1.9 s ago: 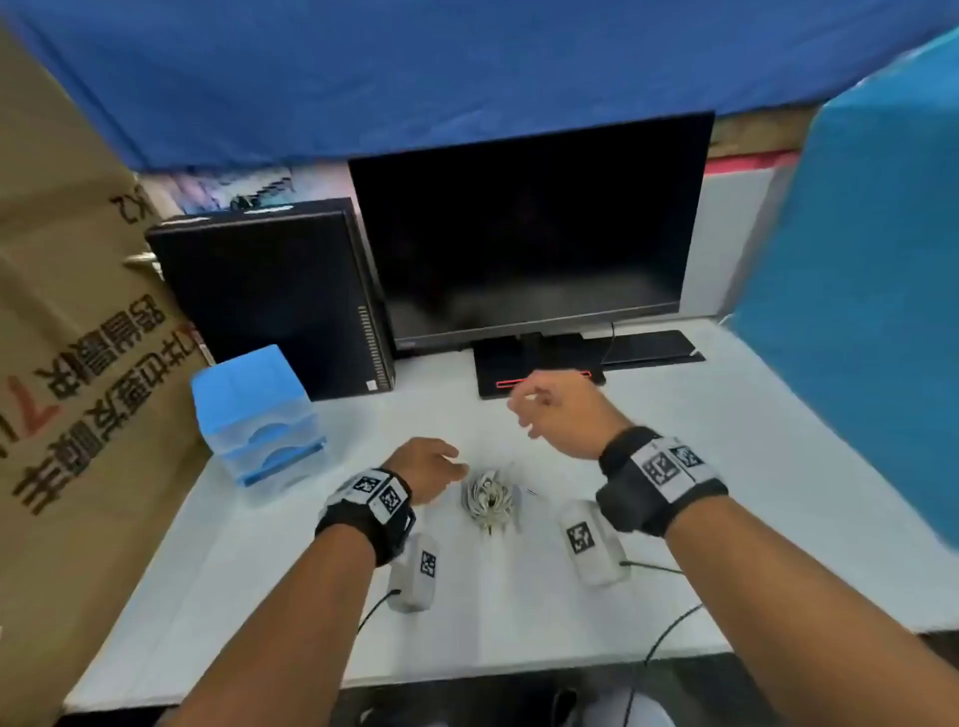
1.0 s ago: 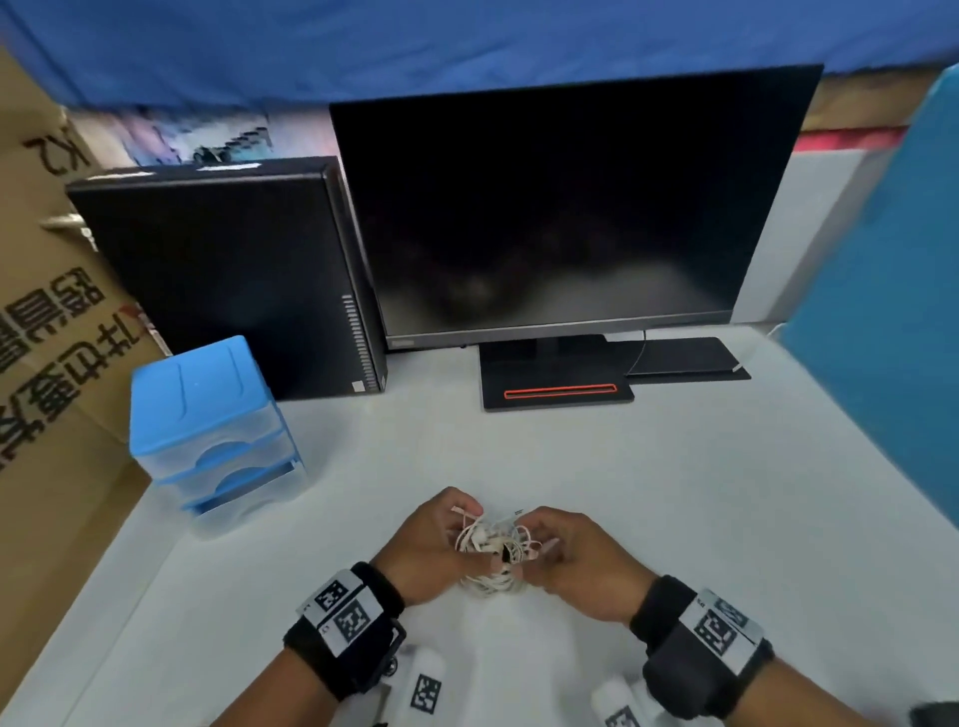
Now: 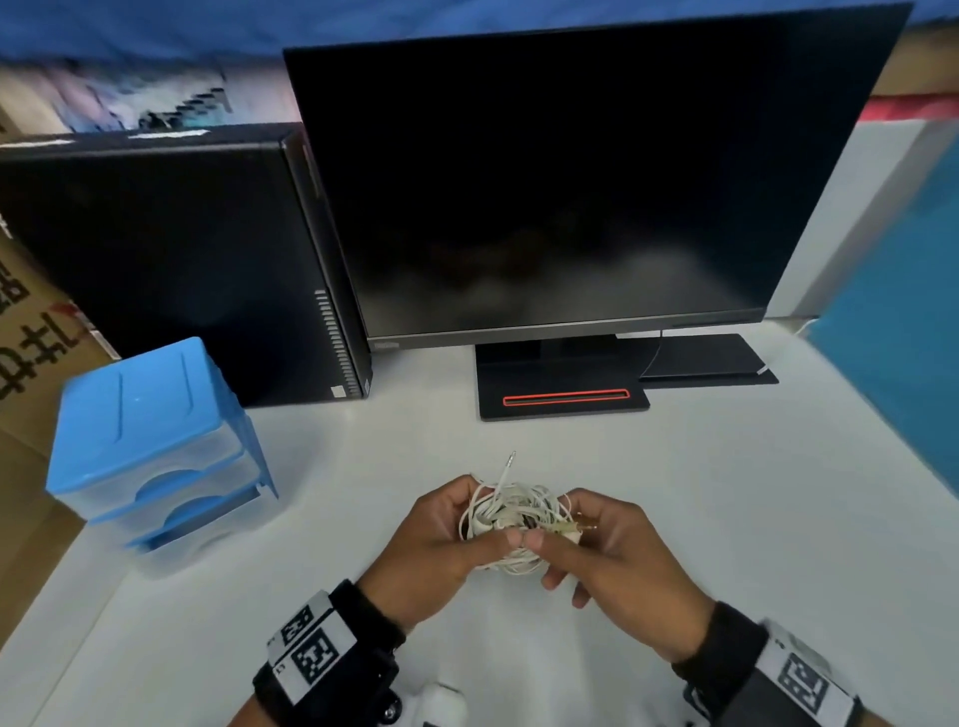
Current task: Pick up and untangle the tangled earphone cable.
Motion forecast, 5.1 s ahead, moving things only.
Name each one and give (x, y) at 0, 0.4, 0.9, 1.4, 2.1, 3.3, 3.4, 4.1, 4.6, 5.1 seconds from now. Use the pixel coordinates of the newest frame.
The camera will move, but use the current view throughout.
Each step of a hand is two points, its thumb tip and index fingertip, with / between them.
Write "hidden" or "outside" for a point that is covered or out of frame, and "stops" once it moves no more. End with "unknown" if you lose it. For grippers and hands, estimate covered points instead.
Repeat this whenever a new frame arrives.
white earphone cable: (517, 522) (520, 503) (495, 509) (584, 509) (529, 512) (543, 524) (538, 519) (540, 531) (517, 553) (513, 556)
left hand: (523, 534)/(511, 512) (512, 500)/(523, 478) (509, 521)/(503, 497) (546, 547)/(517, 486) (510, 520)/(518, 488) (507, 528)/(531, 485) (507, 523)/(520, 485) (515, 514)/(526, 490) (511, 541)/(514, 515) (501, 513)/(502, 501)
right hand: (525, 534)/(535, 535) (558, 495)/(538, 498) (540, 535)/(531, 497) (581, 512)/(570, 498) (551, 503)/(542, 478) (575, 491)/(564, 487) (573, 497)/(563, 490) (562, 527)/(584, 541) (528, 563)/(508, 512) (541, 553)/(546, 548)

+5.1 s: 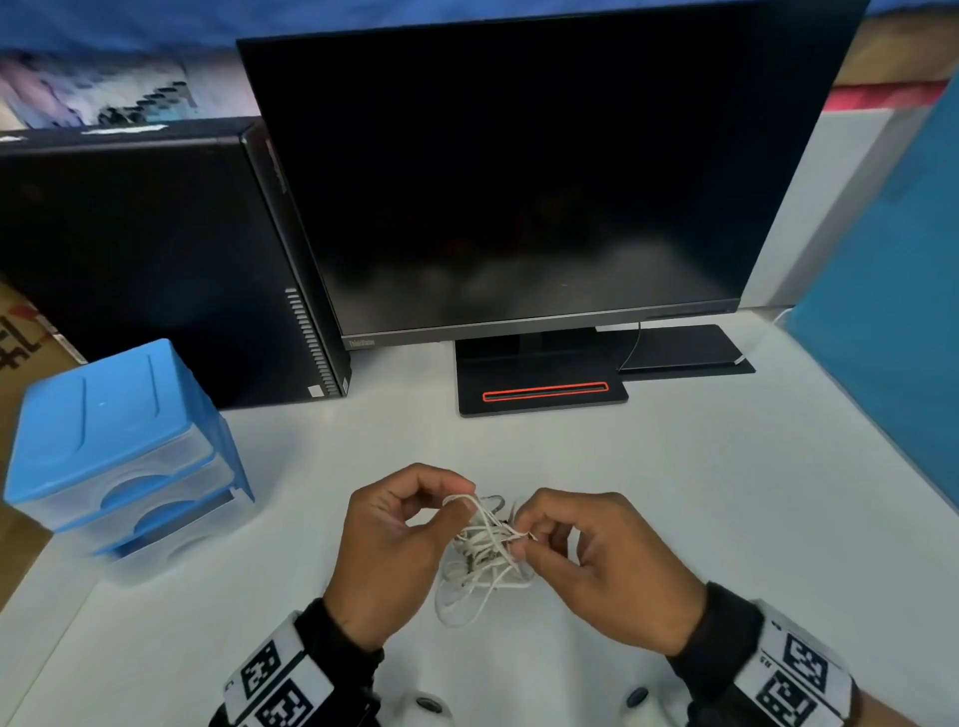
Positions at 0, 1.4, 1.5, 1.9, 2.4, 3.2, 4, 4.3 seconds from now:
white earphone cable: (484, 552) (539, 588) (534, 600) (509, 557) (499, 579) (515, 576) (523, 561) (500, 570)
left hand: (472, 510)/(473, 497) (531, 566)/(533, 524) (528, 566)/(539, 533) (486, 527)/(493, 527) (468, 509)/(469, 513) (487, 520)/(493, 530) (507, 521)/(517, 543) (459, 497)/(463, 529)
right hand: (513, 548)/(518, 543) (540, 481)/(535, 482) (553, 490)/(527, 463) (584, 461)/(531, 469) (535, 499)/(545, 500) (518, 520)/(525, 529) (515, 537)/(519, 544) (533, 539)/(531, 548)

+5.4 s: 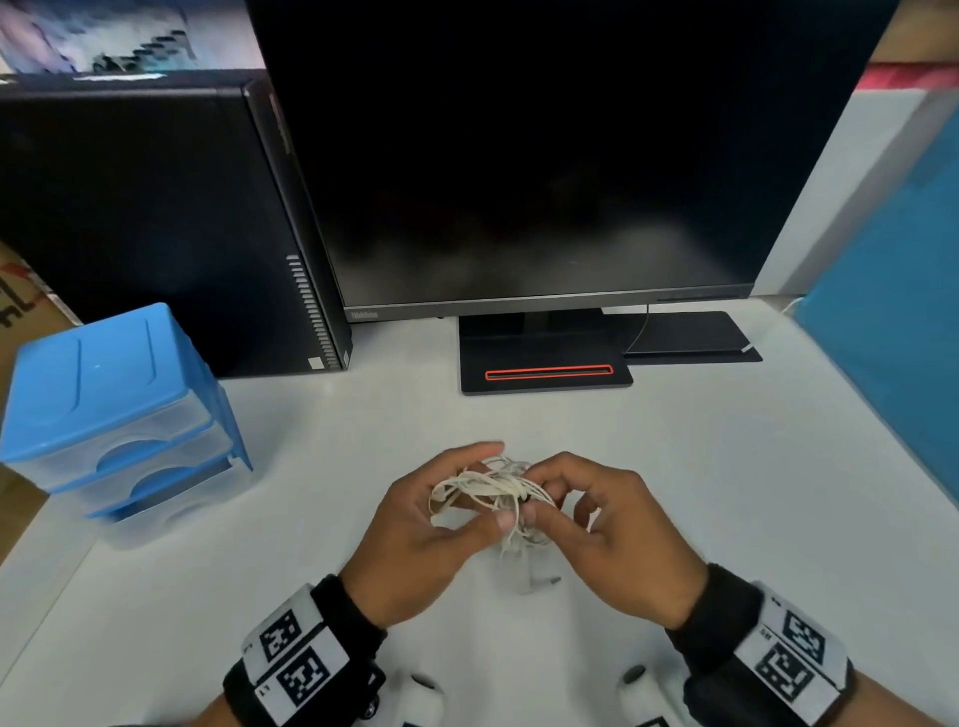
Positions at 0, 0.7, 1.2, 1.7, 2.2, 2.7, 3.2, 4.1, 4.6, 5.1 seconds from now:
white earphone cable: (502, 502) (505, 541) (501, 558) (524, 520) (514, 535) (496, 513) (472, 480) (482, 527) (505, 553) (492, 533)
left hand: (513, 521)/(507, 460) (504, 546)/(488, 542) (510, 556)/(490, 540) (520, 531)/(513, 529) (477, 525)/(494, 516) (460, 485)/(471, 480) (445, 461)/(452, 447) (467, 526)/(477, 450) (503, 511)/(512, 456) (482, 520)/(479, 474)
right hand: (526, 503)/(518, 492) (513, 550)/(492, 518) (511, 548)/(504, 560) (546, 484)/(546, 487) (559, 453)/(557, 470) (574, 471)/(546, 495) (569, 506)/(514, 482) (516, 526)/(490, 501) (511, 524)/(503, 489) (549, 471)/(540, 482)

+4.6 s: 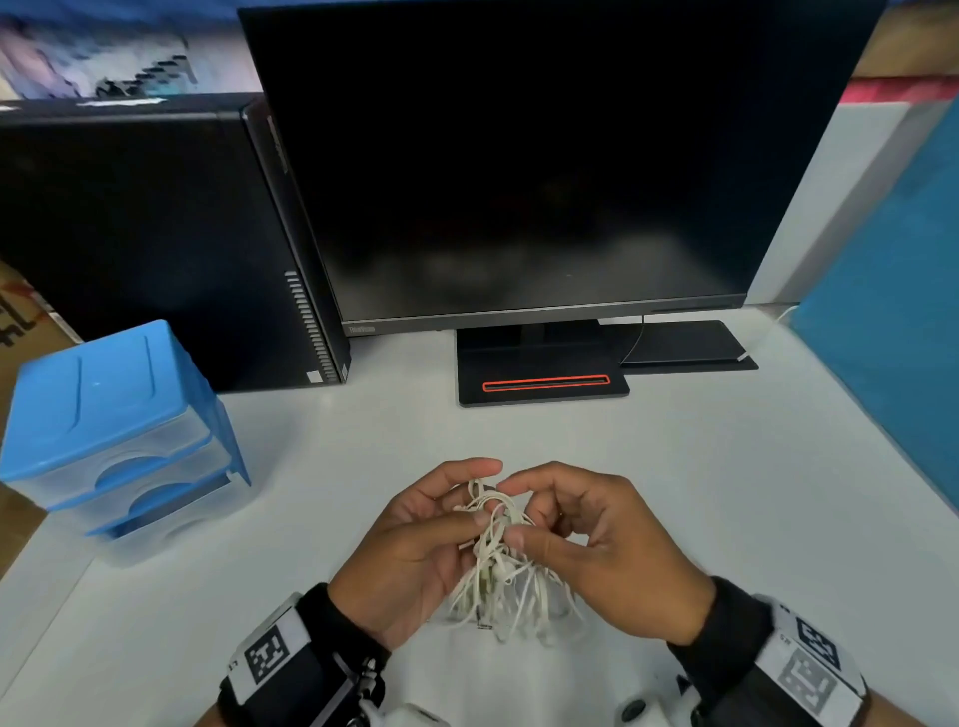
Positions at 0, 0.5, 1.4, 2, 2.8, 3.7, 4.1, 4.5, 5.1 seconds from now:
white earphone cable: (501, 567) (488, 547) (470, 499) (462, 508) (496, 521) (535, 524) (546, 517) (539, 510) (582, 496)
left hand: (498, 525)/(507, 469) (478, 534)/(474, 488) (443, 479)/(442, 448) (461, 462)/(464, 449) (484, 474)/(486, 500) (525, 534)/(526, 476) (481, 466)/(506, 460) (477, 443)/(439, 440) (387, 396)/(405, 427)
right hand: (507, 537)/(499, 502) (544, 484)/(536, 495) (596, 488)/(599, 504) (649, 399)/(640, 414) (530, 502)/(521, 485) (540, 521)/(525, 477) (561, 527)/(517, 499) (554, 516)/(518, 490) (603, 481)/(579, 494)

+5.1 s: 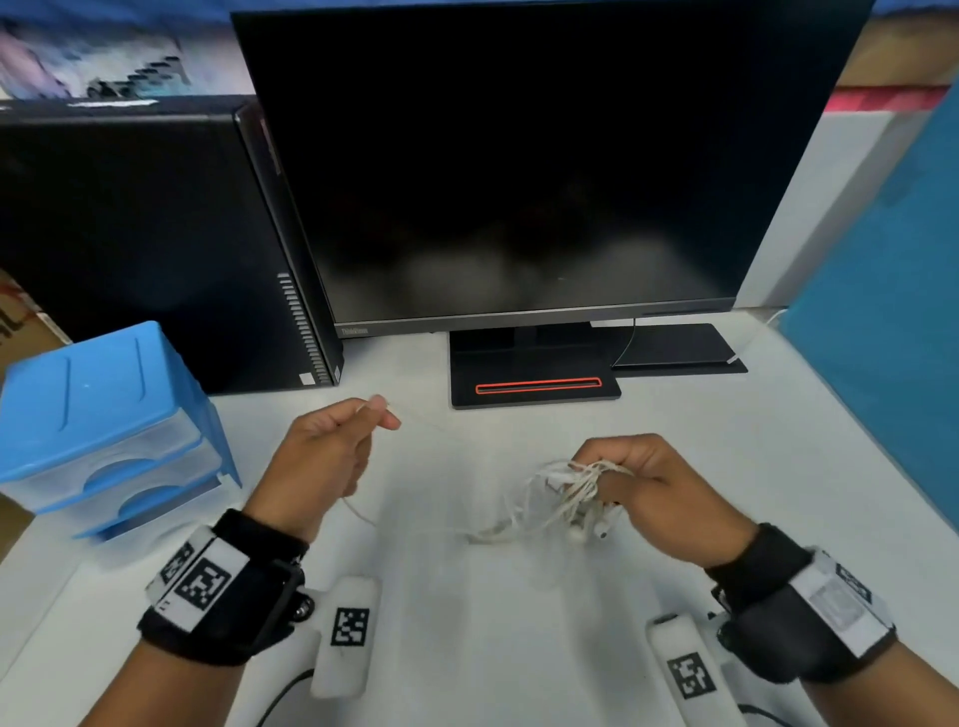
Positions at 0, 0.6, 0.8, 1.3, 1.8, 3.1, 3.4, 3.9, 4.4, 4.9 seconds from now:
white earphone cable: (572, 498) (641, 461) (690, 420) (724, 408) (677, 424) (507, 507) (503, 481) (527, 516) (538, 509) (513, 537)
left hand: (379, 398)/(397, 429) (392, 422)/(398, 434) (378, 422)/(381, 442) (392, 454)/(378, 445) (376, 491)/(385, 443) (490, 466)/(496, 464) (489, 452)/(504, 441) (514, 473)/(534, 481) (502, 472)/(505, 462) (516, 507)/(523, 509)
right hand: (593, 483)/(569, 496) (648, 443)/(635, 444) (713, 412)/(695, 407) (759, 394)/(741, 414) (710, 410)/(693, 421) (505, 542)/(516, 535) (507, 539)/(530, 490) (547, 462)/(535, 493) (566, 448)/(553, 466) (565, 447)/(544, 455)

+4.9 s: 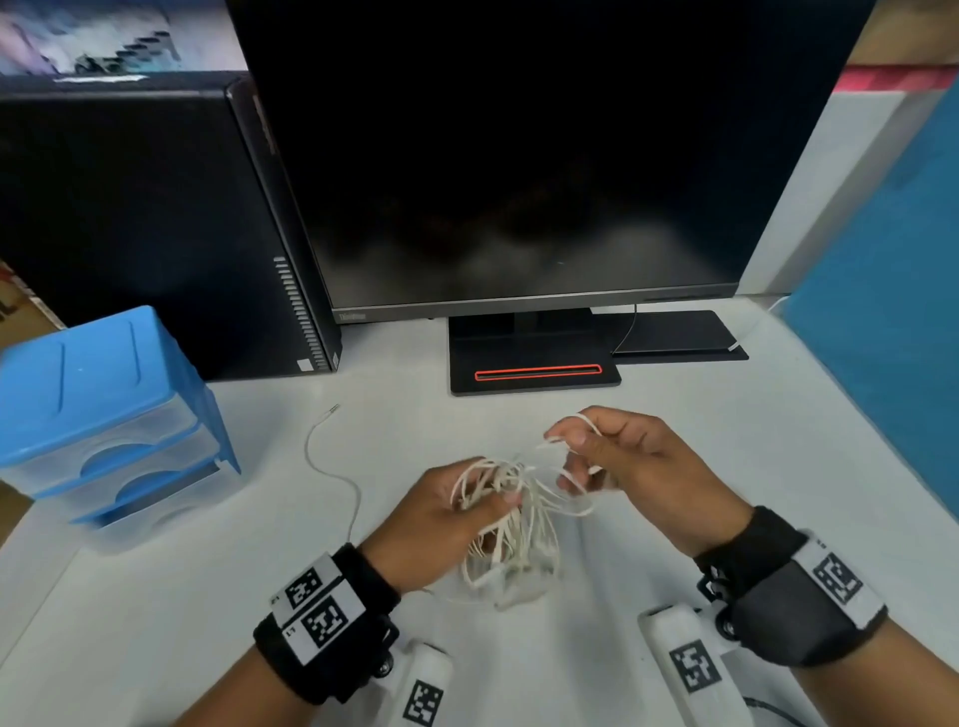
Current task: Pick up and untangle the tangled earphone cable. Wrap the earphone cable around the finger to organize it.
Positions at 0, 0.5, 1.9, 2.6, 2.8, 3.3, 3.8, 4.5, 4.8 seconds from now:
white earphone cable: (512, 522) (458, 422) (458, 452) (396, 462) (493, 474) (440, 507) (511, 499) (472, 496) (481, 502)
left hand: (516, 492)/(522, 494) (446, 396)/(466, 389) (378, 465)/(390, 411) (597, 429)/(567, 377) (485, 344)/(501, 367) (553, 524)/(564, 572) (532, 508)/(521, 449) (456, 456)/(459, 474) (500, 510)/(484, 497)
right hand: (565, 432)/(543, 440) (511, 501)/(502, 483) (945, 268)/(910, 277) (609, 416)/(596, 438) (652, 436)/(648, 457) (503, 482)/(534, 556) (534, 500)/(536, 518) (566, 468)/(569, 483) (623, 377)/(619, 394)

